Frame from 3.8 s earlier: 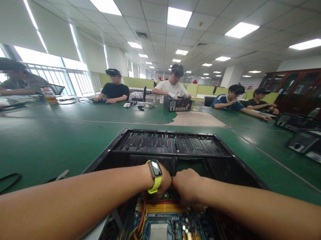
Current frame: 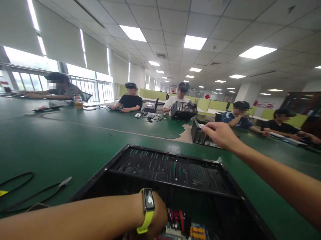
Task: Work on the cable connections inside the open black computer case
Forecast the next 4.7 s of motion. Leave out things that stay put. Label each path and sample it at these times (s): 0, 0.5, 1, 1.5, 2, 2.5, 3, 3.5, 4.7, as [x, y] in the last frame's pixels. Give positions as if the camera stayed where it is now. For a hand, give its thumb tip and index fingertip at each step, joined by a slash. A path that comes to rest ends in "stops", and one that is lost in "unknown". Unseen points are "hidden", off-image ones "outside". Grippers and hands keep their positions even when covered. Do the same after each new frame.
small black computer case: [207, 134] [213, 138] stops
right hand: [203, 129]/[204, 136] outside outside outside/[176, 239] outside/[177, 239] outside/[177, 238] outside/[177, 238] outside/[178, 234] outside/[178, 239]

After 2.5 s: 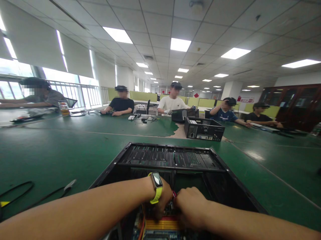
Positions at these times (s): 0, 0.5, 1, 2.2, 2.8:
right hand: [181, 216]/[181, 210] [181, 215]/[181, 209] [183, 216]/[182, 206] [183, 225]/[182, 208] [181, 215]/[177, 205]

